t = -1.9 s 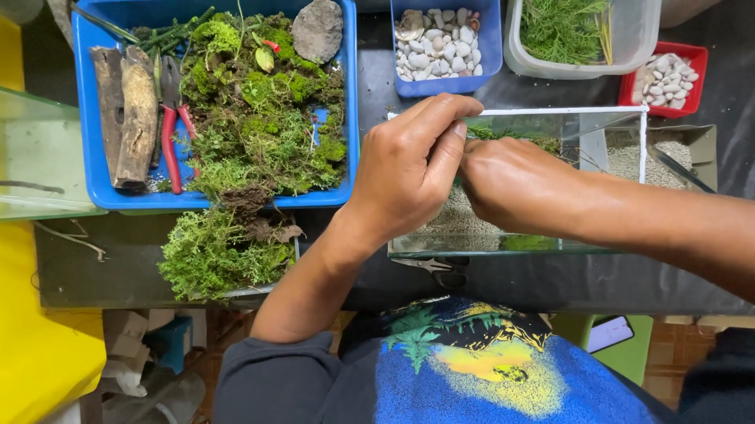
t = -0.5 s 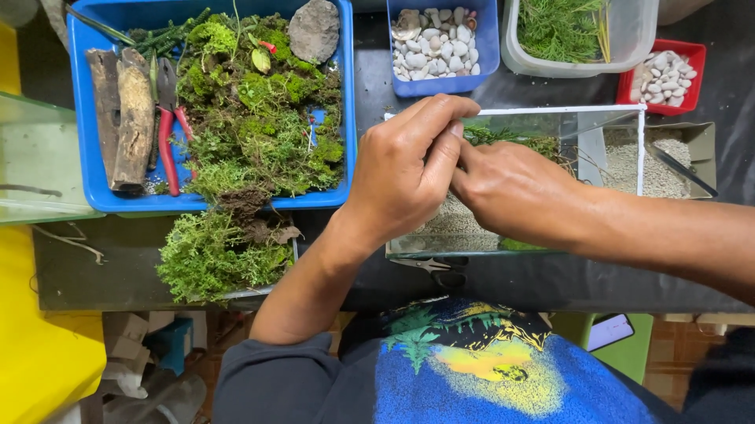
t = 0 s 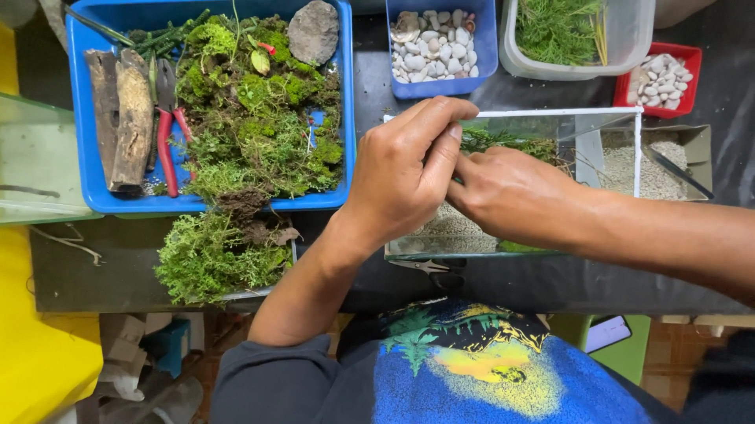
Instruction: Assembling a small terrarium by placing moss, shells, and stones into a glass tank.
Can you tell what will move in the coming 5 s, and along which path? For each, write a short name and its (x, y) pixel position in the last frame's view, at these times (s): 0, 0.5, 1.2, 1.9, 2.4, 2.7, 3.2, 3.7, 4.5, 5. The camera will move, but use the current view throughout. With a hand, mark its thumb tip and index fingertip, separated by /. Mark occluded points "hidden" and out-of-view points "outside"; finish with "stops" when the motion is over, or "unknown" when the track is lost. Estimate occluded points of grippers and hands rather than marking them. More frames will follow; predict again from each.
green plastic spoon: hidden hidden hidden (491, 186) outside (686, 167) (698, 179) (641, 177) stops
metal tweezers: (679, 173) (679, 173) (679, 173) (679, 173) (679, 173) (679, 173) (679, 173) (685, 168) (680, 130) (681, 131)
left hand: (454, 126)/(473, 118) (453, 127)/(472, 118) (453, 127)/(472, 119) (457, 129)/(474, 119) (462, 128)/(480, 121) (466, 127)/(482, 118) (466, 129)/(481, 119) (471, 129)/(485, 119) stops
right hand: (479, 183)/(454, 183) (474, 183)/(459, 186) (473, 184)/(461, 190) (538, 194)/(509, 185) outside/(752, 152) (724, 166)/(721, 160) (725, 186)/(718, 188) (689, 174)/(686, 176) (709, 138)/(710, 132) (700, 144)/(721, 130)

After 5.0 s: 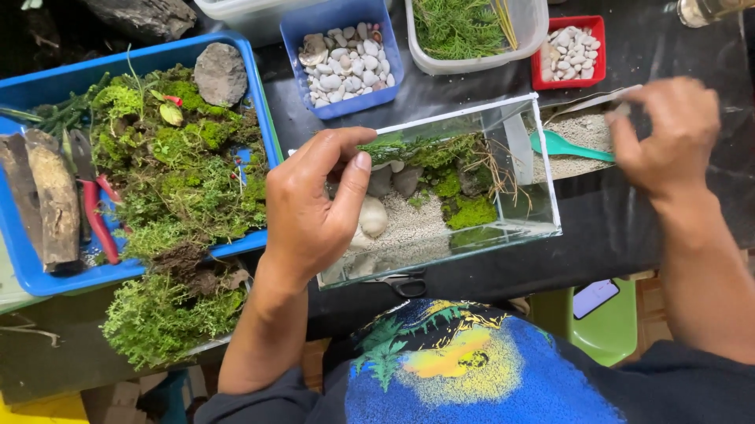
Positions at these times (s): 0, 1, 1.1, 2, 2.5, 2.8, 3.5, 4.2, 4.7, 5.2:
green plastic spoon: (570, 148) (643, 122) (640, 124) (601, 144) (615, 133) (618, 123) (653, 108) (433, 207) (389, 214) (417, 185)
left hand: (362, 156)/(374, 142) (366, 159)/(376, 144) (365, 160)/(374, 142) (365, 155)/(375, 140) (364, 156)/(374, 143) (363, 157)/(375, 141) (358, 153)/(371, 140) (348, 154)/(369, 136) (343, 155)/(364, 127) (357, 241)/(350, 239)
right hand: (616, 110)/(631, 94) (665, 123)/(660, 115) (666, 118)/(657, 117) (619, 138)/(604, 136) (636, 128)/(621, 123) (643, 119)/(625, 113) (677, 109)/(658, 102) (467, 183)/(440, 180) (413, 201)/(389, 199) (466, 170)/(435, 166)

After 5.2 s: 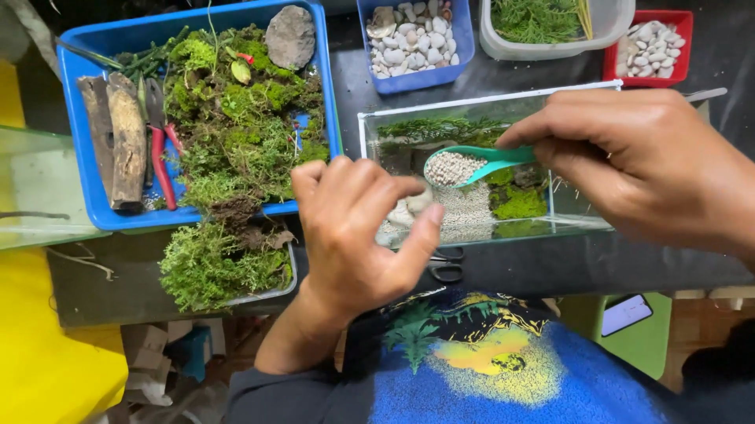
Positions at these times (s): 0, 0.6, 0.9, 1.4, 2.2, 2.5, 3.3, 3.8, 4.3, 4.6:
green plastic spoon: (490, 159) (481, 158) (468, 175) (441, 203) (434, 202) (433, 203) (436, 198) (562, 143) (681, 128) (676, 144)
left hand: (430, 204)/(419, 203) (449, 327)/(451, 323) (452, 272)/(397, 275) (461, 136)/(463, 128) (466, 134)/(463, 123) (464, 134)/(464, 122) (464, 131)/(464, 122) (456, 120)/(462, 117) (464, 119)/(467, 117) (462, 121)/(463, 119)
right hand: (541, 150)/(507, 144) (521, 144)/(495, 143) (503, 164)/(469, 159) (480, 188)/(456, 180) (485, 185)/(467, 187) (491, 179)/(480, 188) (479, 174)/(466, 176) (618, 159)/(601, 148) (733, 124)/(716, 114) (727, 139)/(704, 127)

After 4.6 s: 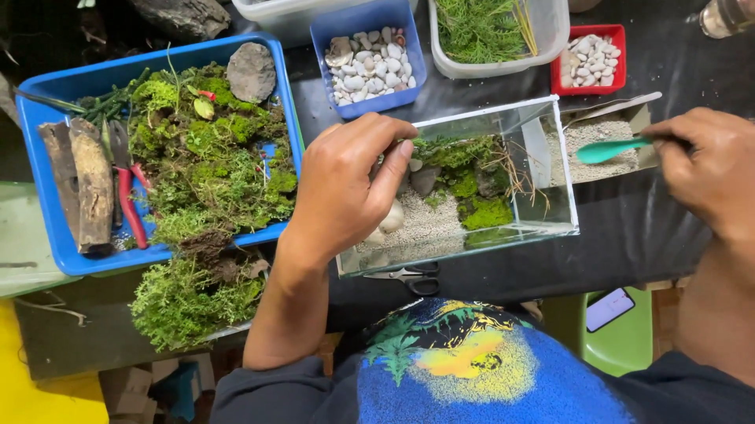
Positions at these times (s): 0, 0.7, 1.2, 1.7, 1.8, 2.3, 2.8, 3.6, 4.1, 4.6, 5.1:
green plastic spoon: (623, 146) (599, 160) (621, 145) (645, 130) (650, 128) (518, 149) (490, 153) (444, 184) (423, 190) (418, 185) (416, 200)
left hand: (409, 145)/(412, 142) (407, 146)/(412, 143) (408, 143)/(413, 141) (408, 144)/(413, 141) (411, 148)/(414, 141) (437, 183)/(451, 155) (349, 136)/(333, 60) (400, 142)/(410, 120) stops
right hand: (666, 139)/(645, 129) (634, 148)/(621, 141) (647, 138)/(642, 127) unknown

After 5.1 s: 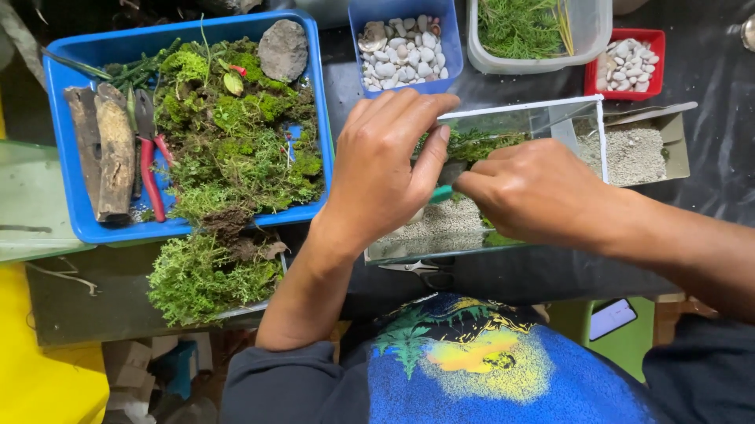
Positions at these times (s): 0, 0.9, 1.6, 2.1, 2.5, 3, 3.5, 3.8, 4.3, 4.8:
green plastic spoon: (445, 192) (608, 124) (639, 153) (620, 151) (613, 148) stops
long pale cone-shaped spiral shell: (603, 71) (603, 71) (603, 71) (603, 71) (603, 71) (603, 71) (599, 64) (610, 33) (678, 22) (688, 87)
left hand: (443, 130)/(455, 109) (439, 114)/(458, 109) (454, 110)/(467, 106) (458, 115)/(467, 106) (464, 126)/(468, 110) (473, 133)/(475, 112) (478, 133)/(477, 113) (464, 130)/(471, 114) (463, 130)/(472, 114) (444, 117)/(458, 104)
right hand: (496, 180)/(493, 195) (661, 134)/(658, 120) (682, 152)/(690, 140) (654, 149)/(656, 140) (665, 112)/(665, 103) (668, 65)/(670, 51) (602, 51)/(606, 45) (605, 47)/(607, 40) (682, 16)/(681, 23) (725, 66)/(700, 50)

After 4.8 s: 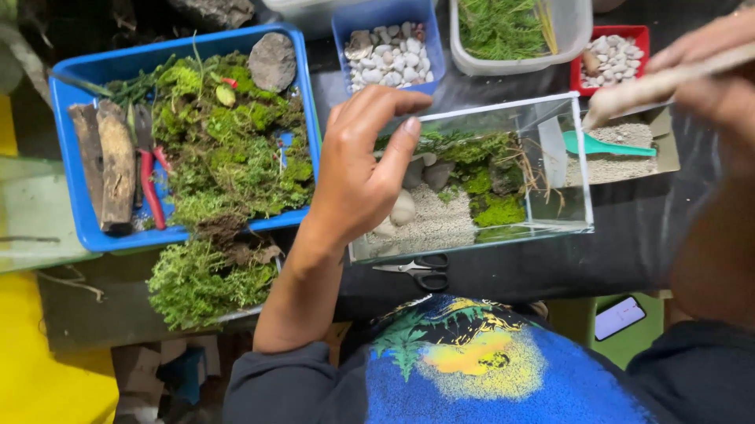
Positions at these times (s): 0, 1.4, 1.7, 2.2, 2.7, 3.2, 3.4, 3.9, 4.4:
long pale cone-shaped spiral shell: (661, 85) hidden (388, 235) (395, 235) stops
right hand: (694, 63)/(671, 48) (376, 227)/(380, 232) (391, 208)/(388, 220) (428, 218)/(442, 223) (432, 215)/(443, 224) (433, 217)/(446, 223) (436, 216)/(447, 223) (444, 217)/(464, 220) (597, 190)/(574, 175)

